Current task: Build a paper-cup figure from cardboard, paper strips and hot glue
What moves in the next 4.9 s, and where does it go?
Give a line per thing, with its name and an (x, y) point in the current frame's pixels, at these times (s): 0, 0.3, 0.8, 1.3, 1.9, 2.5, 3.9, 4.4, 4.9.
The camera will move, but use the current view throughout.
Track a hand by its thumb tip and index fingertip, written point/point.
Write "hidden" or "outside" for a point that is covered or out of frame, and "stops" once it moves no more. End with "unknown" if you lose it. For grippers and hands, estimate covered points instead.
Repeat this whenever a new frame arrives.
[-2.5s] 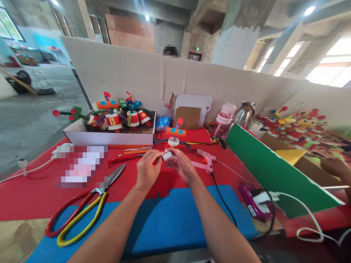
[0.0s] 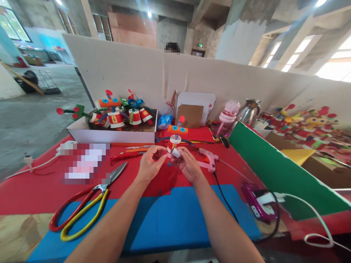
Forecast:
left hand: (167, 155)/(167, 152) (171, 159)/(170, 156) (172, 159)/(170, 156) (172, 158)/(169, 159) (172, 157)/(169, 158) (170, 153)/(166, 155) (172, 157)/(168, 152) (169, 155)/(164, 156) (172, 158)/(167, 156)
right hand: (178, 149)/(178, 151) (176, 150)/(175, 152) (176, 151)/(175, 152) (174, 152)/(173, 153) (173, 152)/(172, 152) (170, 156)/(171, 155) stops

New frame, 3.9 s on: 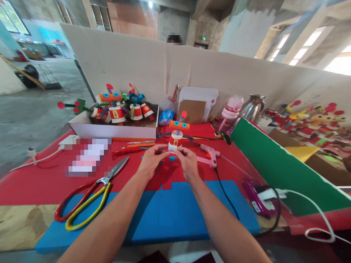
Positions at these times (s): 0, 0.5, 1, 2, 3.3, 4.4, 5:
left hand: (173, 152)/(169, 147) (171, 150)/(165, 151) (173, 154)/(168, 151) (167, 148)/(163, 149) (171, 149)/(167, 148) (162, 145)/(158, 154) (168, 151)/(168, 150)

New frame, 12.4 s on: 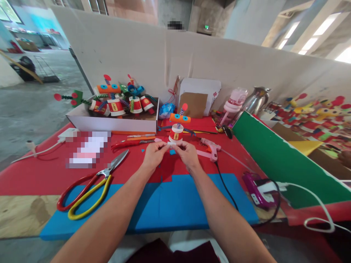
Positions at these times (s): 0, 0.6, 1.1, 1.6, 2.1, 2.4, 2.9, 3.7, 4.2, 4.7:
left hand: (172, 145)/(169, 150) (168, 141)/(165, 147) (167, 137)/(165, 144) (169, 141)/(163, 148) (164, 140)/(165, 143) (168, 143)/(169, 140) (172, 145)/(168, 147) (171, 145)/(169, 149) (174, 141)/(171, 146) (166, 139)/(169, 140)
right hand: (172, 145)/(173, 149) (182, 139)/(181, 143) (174, 142)/(176, 146) (170, 146)/(170, 149) (178, 140)/(177, 143) (178, 141)/(177, 144) (173, 144)/(171, 146) (173, 145)/(174, 148) (175, 142)/(176, 145) (179, 139)/(179, 144)

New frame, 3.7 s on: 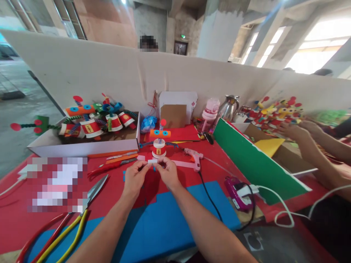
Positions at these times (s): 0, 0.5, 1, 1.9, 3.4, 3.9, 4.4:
small white cardboard tube: (153, 161) (154, 158) (156, 156) (154, 157) (156, 156) (161, 154) (162, 153)
left hand: (151, 163)/(150, 167) (154, 159)/(152, 164) (145, 158)/(148, 158) (151, 159)/(152, 159) (148, 155)/(152, 159) (144, 160)/(147, 166) (145, 187)/(149, 185)
right hand: (153, 163)/(155, 165) (155, 159)/(157, 162) (159, 156)/(159, 160) (157, 156)/(158, 162) (155, 156)/(155, 153) (165, 148)/(162, 155) (164, 150)/(165, 149)

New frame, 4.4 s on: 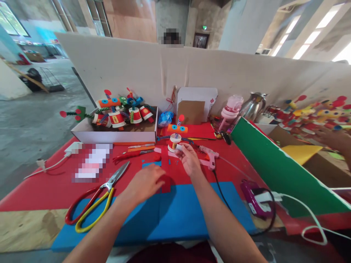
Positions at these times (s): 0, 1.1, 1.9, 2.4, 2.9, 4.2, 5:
small white cardboard tube: (179, 148) (176, 154) (198, 145) (171, 160) (174, 151) (172, 153) (170, 154)
red paper strip: (166, 182) (163, 157) (197, 166) (175, 166) (168, 176) (175, 177) (167, 177)
blue paper strip: (151, 164) (151, 164) (139, 168) stops
left hand: (162, 177)/(165, 176) (176, 179)/(180, 179) (170, 177)/(170, 160) (164, 144)/(168, 153) (168, 153)/(165, 156) (172, 162)/(173, 153) (171, 156)/(172, 151)
right hand: (181, 145)/(182, 145) (179, 149)/(174, 152) (200, 141)/(192, 146) (172, 155)/(172, 162) (175, 150)/(174, 153) (171, 155)/(172, 148) (170, 154)/(169, 151)

